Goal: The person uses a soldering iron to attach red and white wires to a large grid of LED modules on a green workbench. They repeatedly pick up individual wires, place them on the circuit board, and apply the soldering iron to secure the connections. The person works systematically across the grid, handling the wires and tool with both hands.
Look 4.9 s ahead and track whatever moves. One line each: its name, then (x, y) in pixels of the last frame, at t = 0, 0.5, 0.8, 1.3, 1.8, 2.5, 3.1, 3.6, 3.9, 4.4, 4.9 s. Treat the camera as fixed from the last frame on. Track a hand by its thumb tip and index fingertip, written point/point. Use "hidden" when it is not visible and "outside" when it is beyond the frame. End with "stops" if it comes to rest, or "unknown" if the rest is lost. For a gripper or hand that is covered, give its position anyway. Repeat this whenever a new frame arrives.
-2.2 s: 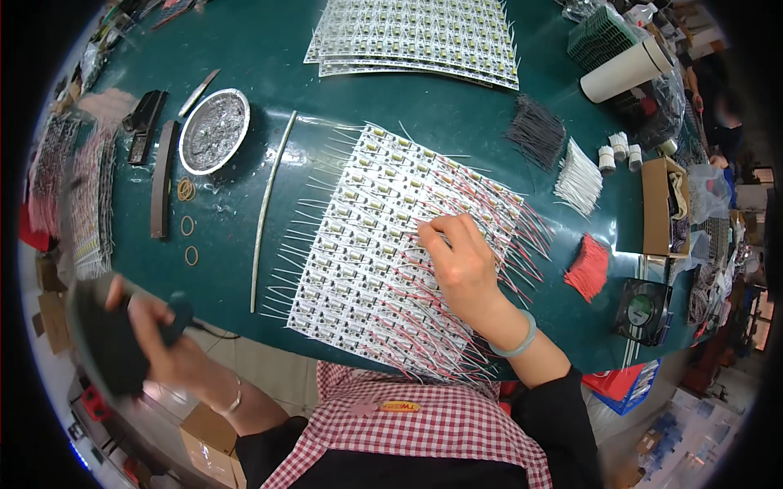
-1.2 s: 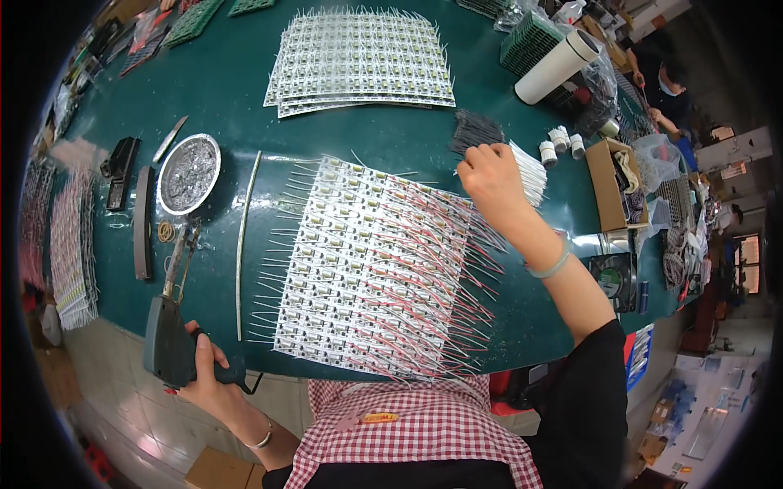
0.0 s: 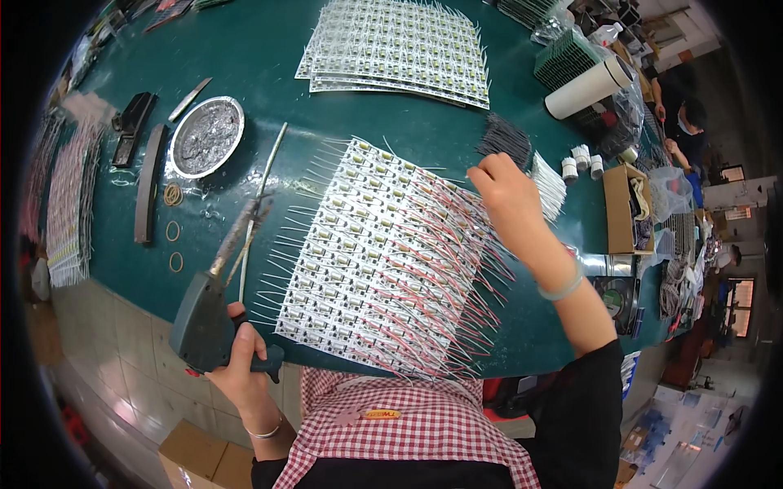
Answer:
dark green soldering gun: (206, 306) (291, 307) (317, 311) (331, 315) (325, 319) (332, 318) (314, 321) (304, 325) (305, 331) (320, 332) (325, 331)
small bunch of black wires: (471, 178) (403, 242) (401, 244) (401, 243) (401, 244) (400, 245) (401, 244) (465, 260) (400, 259) stops
left hand: (244, 328)/(216, 298) (312, 338)/(294, 313) (333, 340)/(320, 321) (339, 339)/(326, 333) (336, 341)/(324, 335) (338, 340)/(329, 338) (331, 348)/(319, 331) (324, 357)/(302, 339) (323, 356)/(309, 340) (330, 356)/(322, 341) (334, 354)/(326, 345)
right hand: (483, 191)/(476, 180) (411, 261)/(402, 246) (408, 266)/(401, 247) (410, 266)/(401, 248) (409, 267)/(400, 247) (408, 266)/(400, 246) (412, 267)/(400, 248) (477, 279)/(470, 256) (411, 282)/(400, 263) (405, 284)/(395, 263) (405, 283)/(395, 263)

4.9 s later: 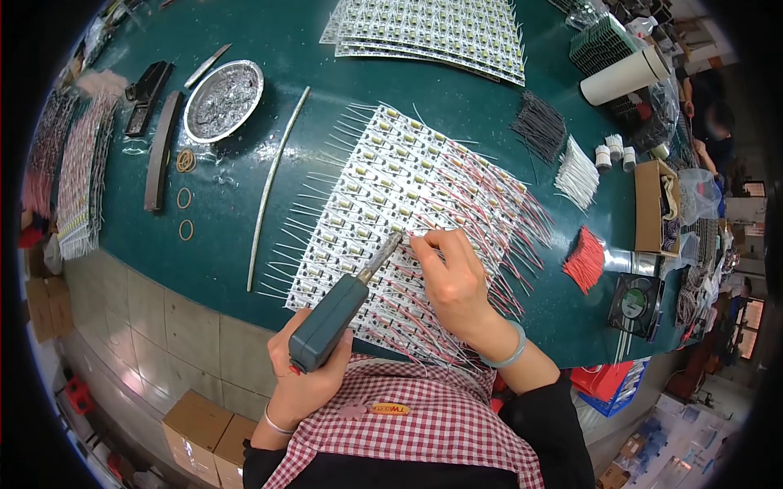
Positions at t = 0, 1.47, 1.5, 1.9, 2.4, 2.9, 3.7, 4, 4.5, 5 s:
dark green soldering gun: (338, 308) (317, 318) (318, 320) (325, 327) (330, 325) (302, 329) (279, 334) (79, 329) (234, 313) (308, 345)
small bunch of black wires: (420, 236) (413, 251) (412, 252) (412, 250) (412, 251) (413, 250) (412, 252) (409, 251) (480, 291) (405, 267)
left hand: (346, 334)/(338, 324) (331, 346)/(320, 332) (332, 347)/(320, 333) (336, 351)/(327, 338) (339, 347)/(330, 340) (322, 353)/(314, 338) (302, 350)/(288, 336) (122, 286)/(94, 266) (272, 335)/(251, 310) (330, 369)/(320, 356)
right hand: (426, 262)/(418, 240) (421, 273)/(411, 257) (422, 274)/(411, 257) (420, 268)/(410, 254) (418, 267)/(411, 254) (417, 274)/(410, 253) (417, 274)/(411, 254) (416, 274)/(408, 255) (489, 304)/(482, 294) (414, 286)/(406, 273)

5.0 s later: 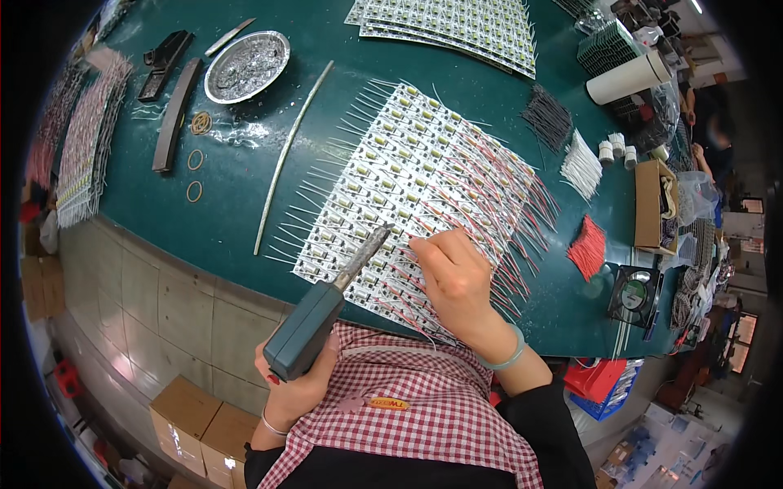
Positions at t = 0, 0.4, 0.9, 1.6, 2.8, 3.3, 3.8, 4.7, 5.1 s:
dark green soldering gun: (313, 315) (332, 316) (335, 317) (306, 318) (327, 328) (321, 330) (309, 331) (315, 341) (321, 341)
small bunch of black wires: (417, 238) (415, 237) (415, 237) (451, 259) (410, 254) (409, 253) (452, 284) (401, 268) (400, 268)
left hand: (335, 342)/(325, 327) (341, 338)/(334, 329) (340, 339)/(334, 330) (326, 344)/(315, 326) (335, 351)/(329, 342) (331, 354)/(325, 340) (324, 355)/(313, 337) (327, 364)/(315, 349) (328, 362)/(319, 351)
right hand: (425, 259)/(419, 244) (426, 259)/(417, 242) (424, 259)/(417, 242) (457, 272)/(454, 259) (415, 272)/(408, 257) (414, 273)/(409, 257) (461, 298)/(454, 288) (406, 279)/(400, 272) (406, 280)/(399, 272)

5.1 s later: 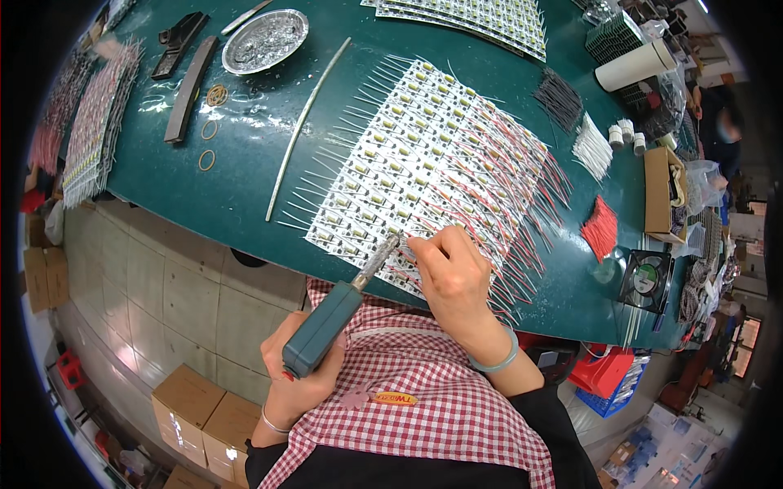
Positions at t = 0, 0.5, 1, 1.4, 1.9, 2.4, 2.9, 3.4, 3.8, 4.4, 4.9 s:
dark green soldering gun: (332, 314) (317, 317) (312, 321) (314, 329) (323, 329) (306, 331) (304, 338) (303, 340) (297, 339) (307, 342) (314, 343)
small bunch of black wires: (416, 238) (416, 239) (420, 262) (408, 255) (409, 255) (410, 254) (402, 269) stops
left hand: (339, 336)/(330, 324) (332, 341)/(321, 322) (330, 345)/(317, 326) (329, 352)/(317, 338) (332, 349)/(320, 338) (324, 354)/(313, 335) (322, 359)/(310, 343) (320, 363)/(308, 347) (317, 361)/(305, 345) (324, 363)/(312, 348) (326, 361)/(315, 348)
right hand: (421, 252)/(415, 242) (424, 253)/(418, 245) (426, 273)/(425, 266) (412, 268)/(408, 261) (413, 267)/(409, 260) (414, 265)/(409, 260) (405, 278)/(404, 275) (404, 280)/(399, 270) (404, 291)/(397, 269) (405, 275)/(402, 272) (402, 273)/(401, 271)

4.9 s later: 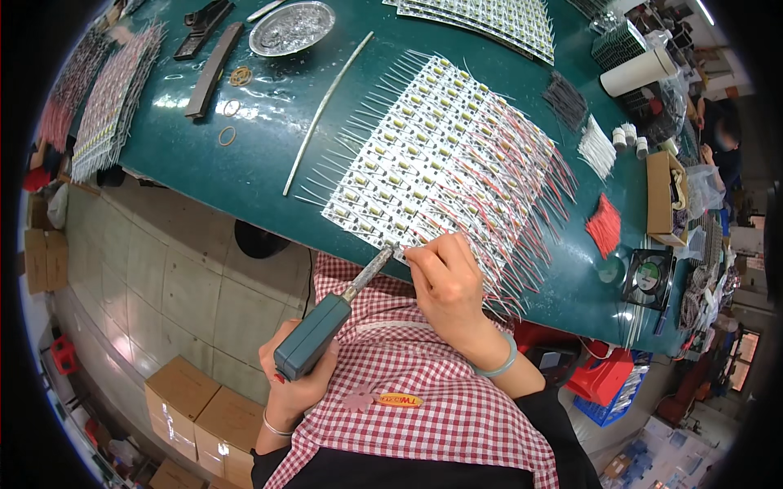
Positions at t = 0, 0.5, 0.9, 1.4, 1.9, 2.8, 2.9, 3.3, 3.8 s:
dark green soldering gun: (322, 324) (302, 328) (293, 274) (209, 202) (216, 193) (276, 91) (265, 87) (291, 103) (326, 100)
left hand: (333, 343)/(323, 329) (320, 347)/(309, 333) (314, 298)/(296, 280) (234, 230)/(215, 199) (245, 231)/(218, 184) (297, 140)/(277, 106) (294, 133)/(270, 101) (324, 139)/(288, 105) (352, 138)/(323, 106)
right hand: (414, 257)/(414, 253) (415, 260)/(413, 255) (417, 275)/(415, 264) (258, 458)/(249, 438) outside (559, 128)/(563, 110) (559, 125)/(561, 109) (561, 121)/(560, 116) (560, 117)/(559, 108)

